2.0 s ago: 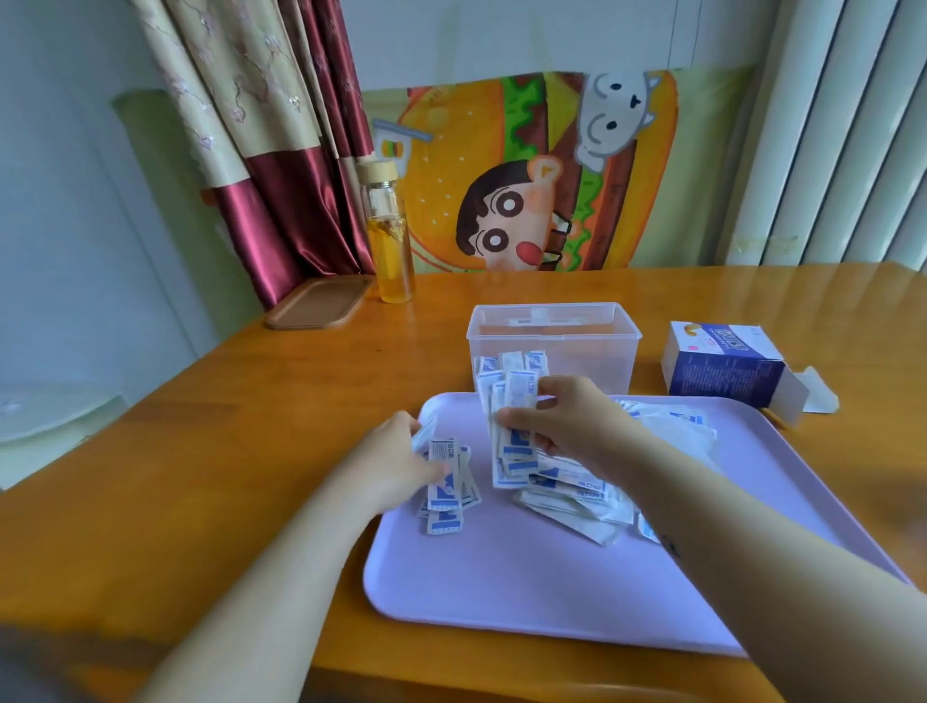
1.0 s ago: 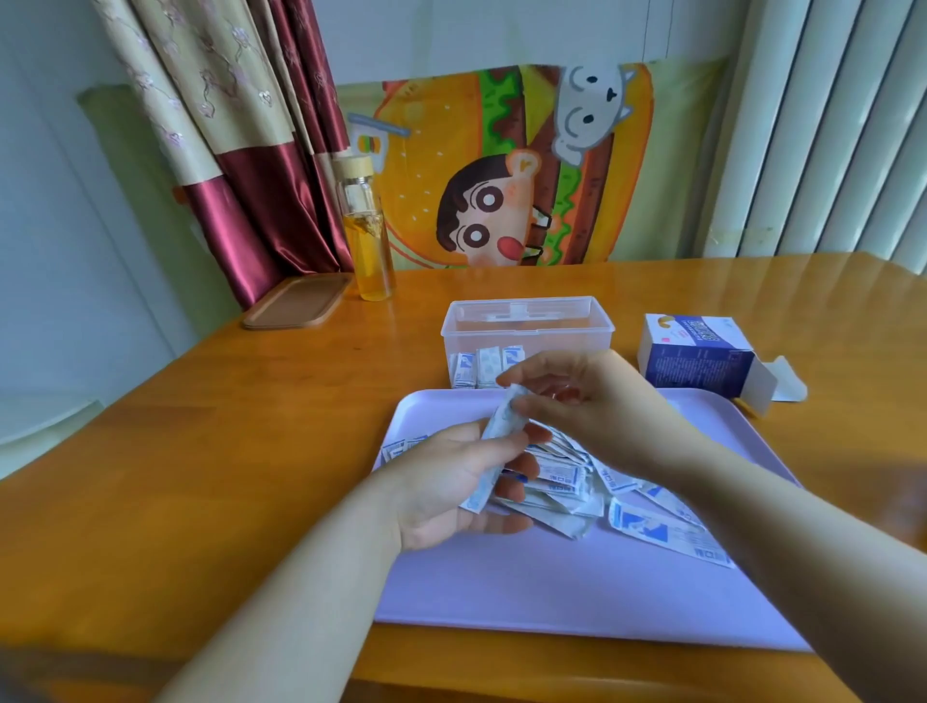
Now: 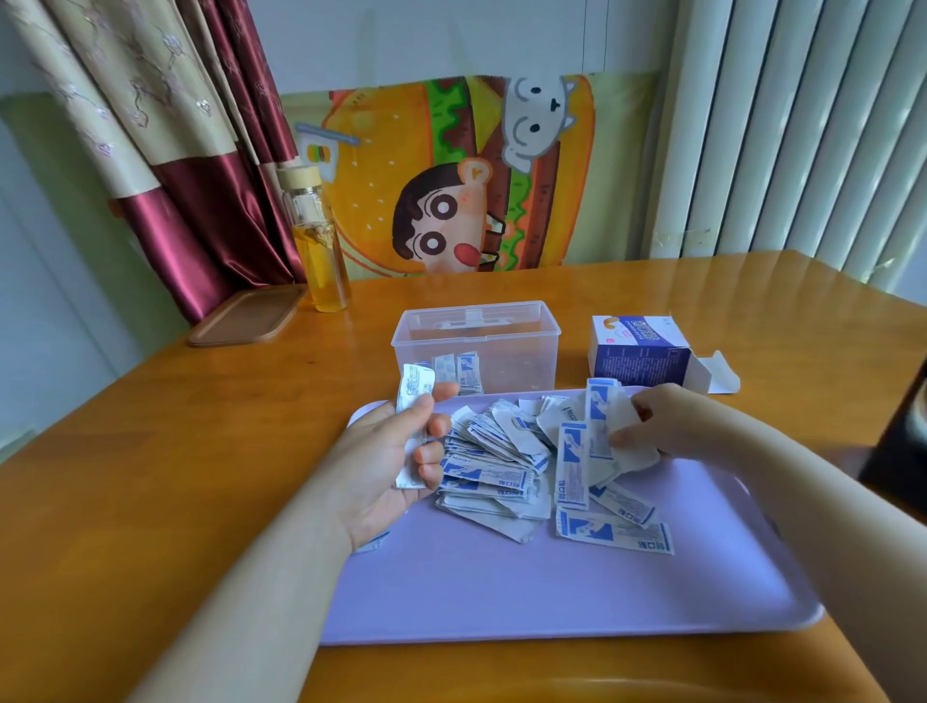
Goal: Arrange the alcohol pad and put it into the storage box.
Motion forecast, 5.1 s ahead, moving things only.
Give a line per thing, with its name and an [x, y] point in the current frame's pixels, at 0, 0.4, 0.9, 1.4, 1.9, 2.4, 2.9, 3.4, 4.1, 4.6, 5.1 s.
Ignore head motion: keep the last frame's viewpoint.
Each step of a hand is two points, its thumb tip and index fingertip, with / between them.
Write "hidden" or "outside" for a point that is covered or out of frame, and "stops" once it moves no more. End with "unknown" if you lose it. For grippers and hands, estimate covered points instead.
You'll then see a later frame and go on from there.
thin bunch of white pad packets: [413, 423] [422, 427] [465, 458] [444, 428] [441, 430] [413, 437] [309, 434] [420, 490] [454, 419] [448, 275] [446, 369]
small bunch of blue-printed pad packets: [614, 423] [639, 392] [507, 432] [504, 419] [506, 429] [481, 451] [392, 468] hidden hidden hidden hidden
left hand: [434, 392]/[463, 386] [443, 397]/[472, 390] [497, 392]/[523, 416] [501, 435]/[506, 425] [482, 422]/[497, 424] [459, 437]/[470, 428] [321, 418]/[323, 401] [440, 445]/[444, 440] [485, 410]/[501, 426] [426, 276]/[444, 282] [420, 314]/[438, 338]
right hand: [607, 440]/[623, 442] [665, 395]/[682, 411] [545, 403]/[517, 399] [514, 410]/[509, 412] [512, 421]/[520, 434] [481, 444]/[465, 442] [390, 442]/[391, 409] [399, 560]/[375, 354] [460, 386]/[441, 386] [453, 265]/[451, 258] [449, 340]/[448, 333]

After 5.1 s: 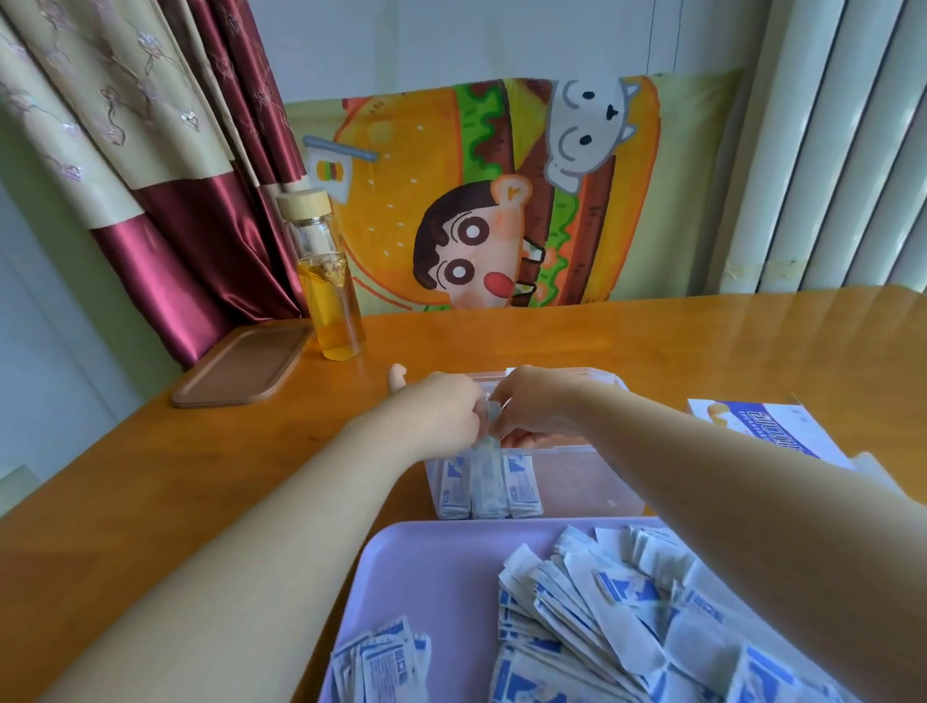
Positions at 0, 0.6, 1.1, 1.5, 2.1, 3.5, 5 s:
thin bunch of white pad packets: [487, 461] [486, 474] [485, 479] stops
stack of blue-printed pad packets: [382, 668] [382, 668] [382, 668] [382, 668] outside outside outside
blue-printed pad packet: hidden hidden hidden hidden [662, 604] outside hidden
left hand: [457, 401]/[481, 434] [460, 414]/[477, 444] [539, 539]/[565, 548] [556, 676]/[554, 612] [460, 692]/[431, 586] [326, 672]/[350, 591] outside/[311, 641]
right hand: [495, 432]/[491, 415] [500, 414]/[493, 394] [585, 593]/[579, 560] [647, 645]/[618, 601] [693, 638]/[671, 599] outside [398, 677]/[407, 657]

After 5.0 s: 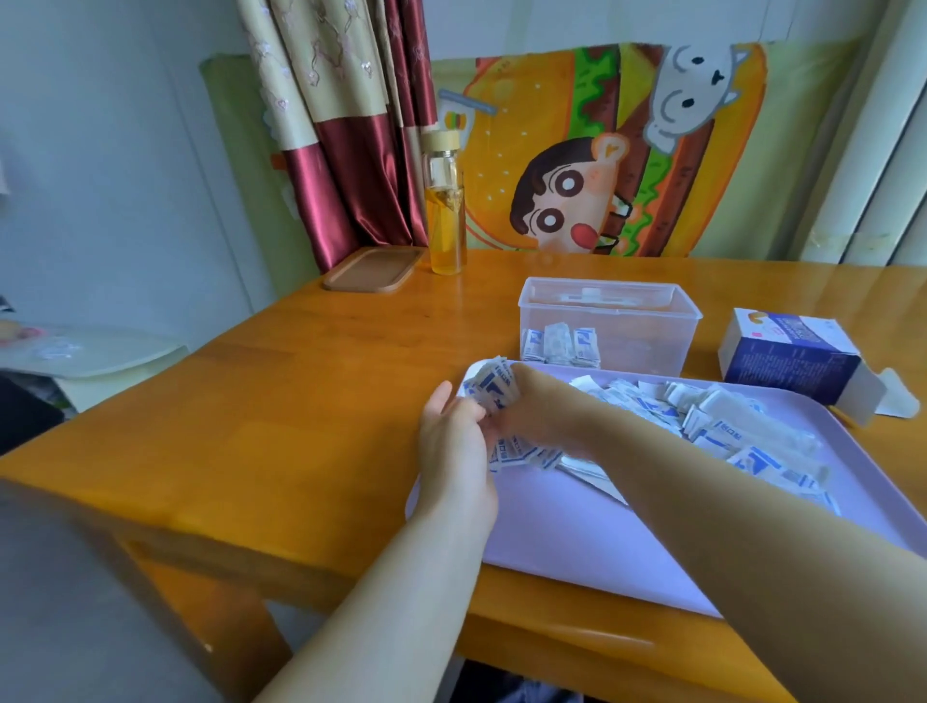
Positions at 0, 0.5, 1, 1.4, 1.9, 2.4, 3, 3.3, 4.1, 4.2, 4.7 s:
stack of blue-printed pad packets: [505, 420] [567, 478] [599, 490] [626, 504] [622, 500] [642, 510] [607, 448] [610, 411] [645, 333] [640, 308] [643, 204]
left hand: [476, 410]/[448, 375] [582, 495]/[577, 401] [565, 492]/[586, 471] [588, 498]/[638, 439] [603, 509]/[619, 416] [598, 500]/[626, 443] [650, 490]/[648, 471] [640, 431]/[645, 430] [668, 366]/[674, 364] [666, 337]/[667, 339] [664, 244]/[665, 248]
right hand: [494, 412]/[499, 407] [580, 482]/[546, 434] [598, 504]/[574, 441] [631, 524]/[609, 444] [629, 518]/[596, 421] [636, 523]/[616, 478] [623, 422]/[598, 415] [625, 415]/[597, 300] [615, 430]/[610, 304] [622, 393]/[604, 271] [644, 221]/[626, 192]

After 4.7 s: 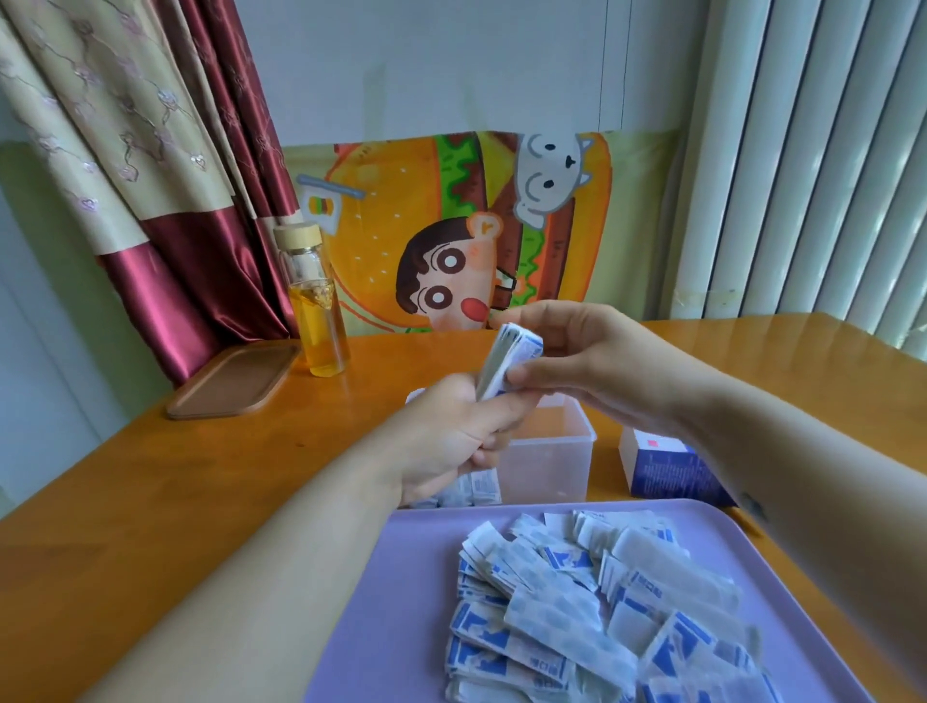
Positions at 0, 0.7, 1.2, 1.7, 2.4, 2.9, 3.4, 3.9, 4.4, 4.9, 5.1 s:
stack of blue-printed pad packets: [503, 370] [488, 329] [519, 431] [520, 470] [512, 473] stops
bunch of white pad packets: hidden hidden hidden hidden hidden hidden [568, 632] [539, 593] [606, 559] [642, 540] [652, 525]
left hand: [540, 392]/[541, 396] [512, 379]/[521, 347] [465, 399]/[480, 387] [472, 411]/[480, 410] [470, 413]/[485, 412] [469, 412]/[486, 410] [477, 413]/[502, 407] [510, 595]/[514, 523] [536, 554]/[535, 513] [565, 598]/[576, 578] [562, 574]/[559, 566]
right hand: [510, 382]/[486, 338] [483, 344]/[468, 336] [514, 419]/[518, 422] [516, 439]/[518, 432] [503, 446]/[506, 439] [491, 443]/[499, 434] [531, 453]/[530, 442] [540, 618]/[543, 567] [581, 544]/[614, 565] [612, 516]/[648, 550] [628, 494]/[640, 534]

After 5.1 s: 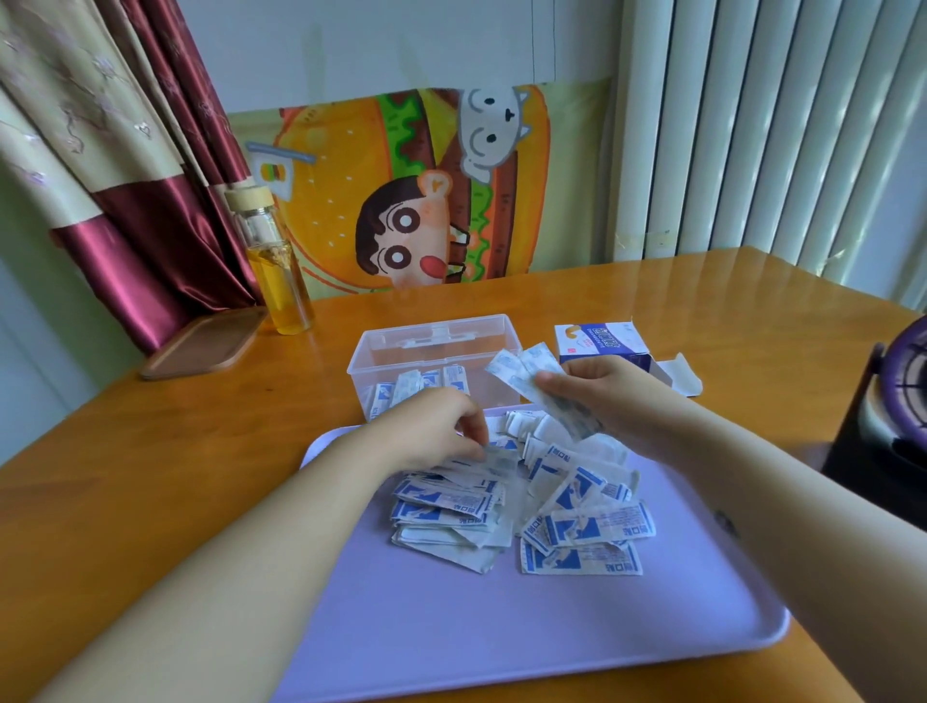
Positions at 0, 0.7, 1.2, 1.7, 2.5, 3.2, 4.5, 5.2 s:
bunch of white pad packets: [543, 388] [480, 422] [474, 477] [427, 500] [385, 493] [321, 503] [334, 522] [415, 483]
wide blue-printed pad packet: [581, 558] [581, 558] [581, 558] [581, 558] [588, 565] [470, 618] stops
few wide blue-printed pad packets: hidden hidden hidden [471, 476] [471, 476] [462, 462] [490, 591] [490, 591]
left hand: [489, 450]/[485, 443] [457, 407]/[487, 399] [474, 417]/[503, 406] [428, 443]/[450, 434] [399, 444]/[410, 417] [336, 450]/[346, 422] [361, 471]/[367, 444] [471, 474]/[476, 483]
right hand: [530, 373]/[539, 401] [482, 398]/[515, 432] [459, 421]/[505, 472] [572, 545]/[532, 506] [561, 582]/[551, 544] [458, 489]/[455, 442] [413, 536]/[406, 449] [415, 504]/[387, 396]

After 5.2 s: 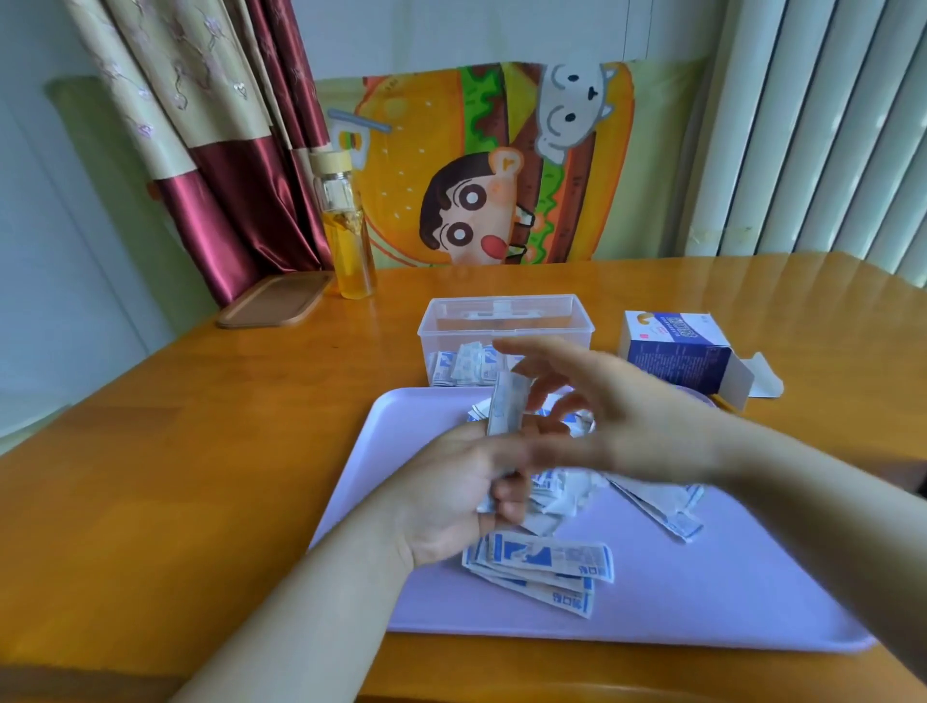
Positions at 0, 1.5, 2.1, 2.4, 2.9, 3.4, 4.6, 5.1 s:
bunch of white pad packets: [504, 431] [544, 367] [545, 363] [543, 364] [543, 364] [543, 364] hidden hidden
bunch of white pad packets: [509, 422] [509, 422] [509, 422] [509, 422] [502, 419] [516, 410] [524, 458] [527, 406]
left hand: [550, 435]/[556, 443] [464, 334]/[465, 349] [462, 340]/[468, 349] [466, 318]/[468, 331] [458, 356]/[476, 360] [451, 400]/[473, 404] [550, 437]/[580, 435] [546, 393]/[572, 395]
right hand: [499, 453]/[477, 348] [535, 330]/[533, 334] [532, 320]/[530, 325] [535, 302]/[532, 306] [490, 440]/[505, 405] [539, 400]/[531, 416] [504, 412]/[538, 404] [530, 357]/[513, 346]

